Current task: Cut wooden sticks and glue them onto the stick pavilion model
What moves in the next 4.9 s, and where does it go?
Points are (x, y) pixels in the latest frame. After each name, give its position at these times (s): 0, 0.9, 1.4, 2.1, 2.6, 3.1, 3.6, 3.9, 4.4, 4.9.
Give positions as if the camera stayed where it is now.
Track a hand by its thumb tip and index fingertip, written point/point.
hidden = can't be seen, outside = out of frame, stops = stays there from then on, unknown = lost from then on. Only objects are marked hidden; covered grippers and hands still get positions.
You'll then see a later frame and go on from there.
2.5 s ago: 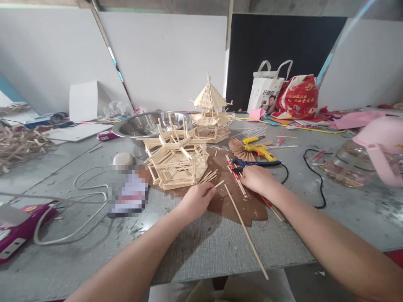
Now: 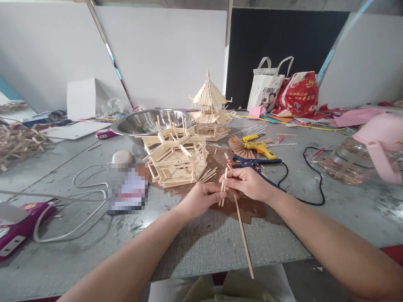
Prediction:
short wooden stick: (222, 192) (219, 189) (214, 185) (209, 179) (209, 179) (215, 185) (218, 188) (218, 188) (218, 185) (217, 184)
thin wooden stick: (225, 185) (224, 185) (233, 175) (225, 179) (224, 177) (223, 180) (221, 182) (220, 182) (221, 181) (219, 178)
left hand: (228, 195)/(225, 206) (227, 194)/(221, 203) (222, 186)/(219, 193) (216, 180)/(217, 179) (216, 180)/(217, 175) (221, 188)/(224, 186) (221, 191)/(221, 198) (221, 191)/(220, 199) (220, 191)/(217, 201) (218, 189)/(214, 201)
right hand: (223, 183)/(220, 187) (224, 177)/(222, 181) (233, 173)/(235, 172) (233, 183)/(232, 184) (230, 181)/(227, 182) (222, 183)/(219, 186) (220, 187)/(216, 189) (218, 188)/(217, 190) (218, 187)/(217, 191) (235, 183)/(233, 163)

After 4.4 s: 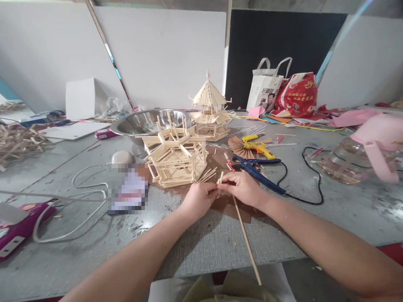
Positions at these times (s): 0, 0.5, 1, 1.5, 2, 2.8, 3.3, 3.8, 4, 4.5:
blue-handled cutting pliers: (254, 170) (254, 170) (255, 171) (253, 162) (250, 152) (246, 167) (240, 170) stops
short wooden stick: (219, 185) (217, 184) (213, 182) (214, 181) (220, 171) stops
thin wooden stick: (221, 180) (219, 178) (215, 176) (216, 174) (221, 166) (217, 167) (220, 167) stops
left hand: (220, 191)/(217, 201) (219, 189)/(214, 201) (217, 188)/(212, 200) (218, 187)/(212, 199) (223, 176)/(222, 186) (217, 177)/(216, 187) stops
right hand: (218, 187)/(218, 191) (235, 183)/(233, 163) (257, 184)/(257, 159) unknown

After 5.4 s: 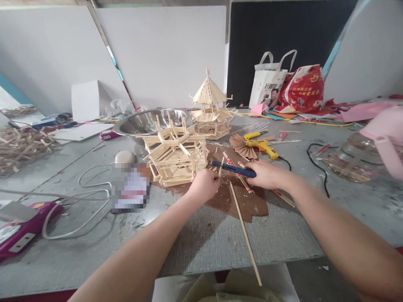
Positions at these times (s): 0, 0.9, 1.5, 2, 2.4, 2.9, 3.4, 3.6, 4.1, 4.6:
blue-handled cutting pliers: (239, 170) (235, 170) (238, 167) (242, 161) (243, 165) (247, 161) (245, 164) (245, 165) (249, 165) (251, 172)
thin wooden stick: (221, 167) (221, 167) (220, 171) (217, 177) (215, 175) (216, 176) (220, 176) (220, 176) (221, 172) (224, 168)
left hand: (218, 180)/(217, 190) (217, 179)/(217, 187) (216, 179)/(216, 188) (212, 183)/(210, 189) (209, 184)/(208, 188) (205, 185)/(208, 187) (209, 186)/(210, 188) (215, 182)/(213, 186) (218, 178)/(217, 186) (223, 175)/(222, 185)
right hand: (245, 179)/(246, 177) (236, 167)/(247, 177) (238, 160)/(248, 170) (242, 161)/(253, 162) (238, 171)/(252, 163) (244, 165)/(256, 160) (241, 168)/(254, 157) (240, 170)/(254, 160) (242, 170)/(255, 159) (237, 168)/(230, 156)

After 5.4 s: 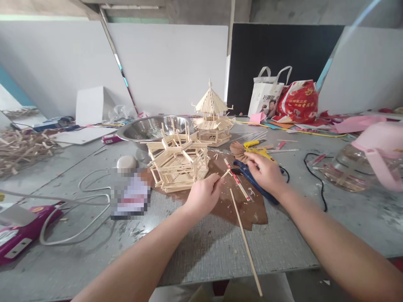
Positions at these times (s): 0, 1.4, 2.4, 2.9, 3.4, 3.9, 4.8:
yellow hot glue gun: (261, 153) hidden (242, 133) (238, 142) (239, 144) stops
unfinished hexagonal stick pavilion: (179, 163) (177, 159) (200, 162) (199, 166) stops
thin wooden stick: (225, 174) (204, 179) (220, 185) (191, 162) (194, 162) (192, 161) (185, 157)
left hand: (222, 180)/(218, 191) (201, 182)/(201, 188) (217, 191)/(216, 200) (194, 169)/(198, 170) (197, 170)/(197, 176) (193, 170)/(196, 183) (185, 168)/(188, 182)

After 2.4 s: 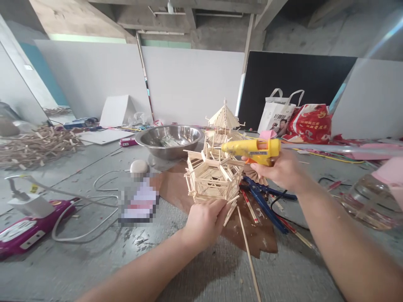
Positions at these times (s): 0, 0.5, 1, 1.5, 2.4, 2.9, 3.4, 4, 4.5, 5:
yellow hot glue gun: (257, 150) (252, 158) (252, 160) (251, 162) (249, 161) (248, 161) (252, 159) stops
thin wooden stick: (232, 200) (207, 173) (209, 174) (208, 172) (202, 167) (204, 170) (208, 171) stops
left hand: (228, 207)/(226, 215) (207, 181)/(210, 182) (210, 182)/(209, 187) (207, 181)/(207, 195) (199, 178)/(200, 194) (201, 181)/(200, 195) (205, 182)/(205, 195) stops
right hand: (251, 165)/(247, 160) (244, 170)/(242, 165) (245, 171)/(242, 167) (242, 173)/(240, 168) (241, 173)/(238, 167) (240, 173)/(237, 168) (243, 171)/(241, 169) stops

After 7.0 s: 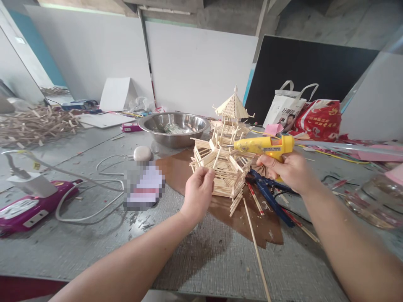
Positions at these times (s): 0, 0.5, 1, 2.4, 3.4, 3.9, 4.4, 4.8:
yellow hot glue gun: (268, 147) (269, 147) (268, 148) (253, 163) (253, 163) (259, 157) (265, 151) (260, 151)
right hand: (260, 158)/(259, 164) (261, 157)/(260, 163) (260, 157)/(260, 163) (249, 174)/(244, 169) (250, 175)/(245, 171) unknown

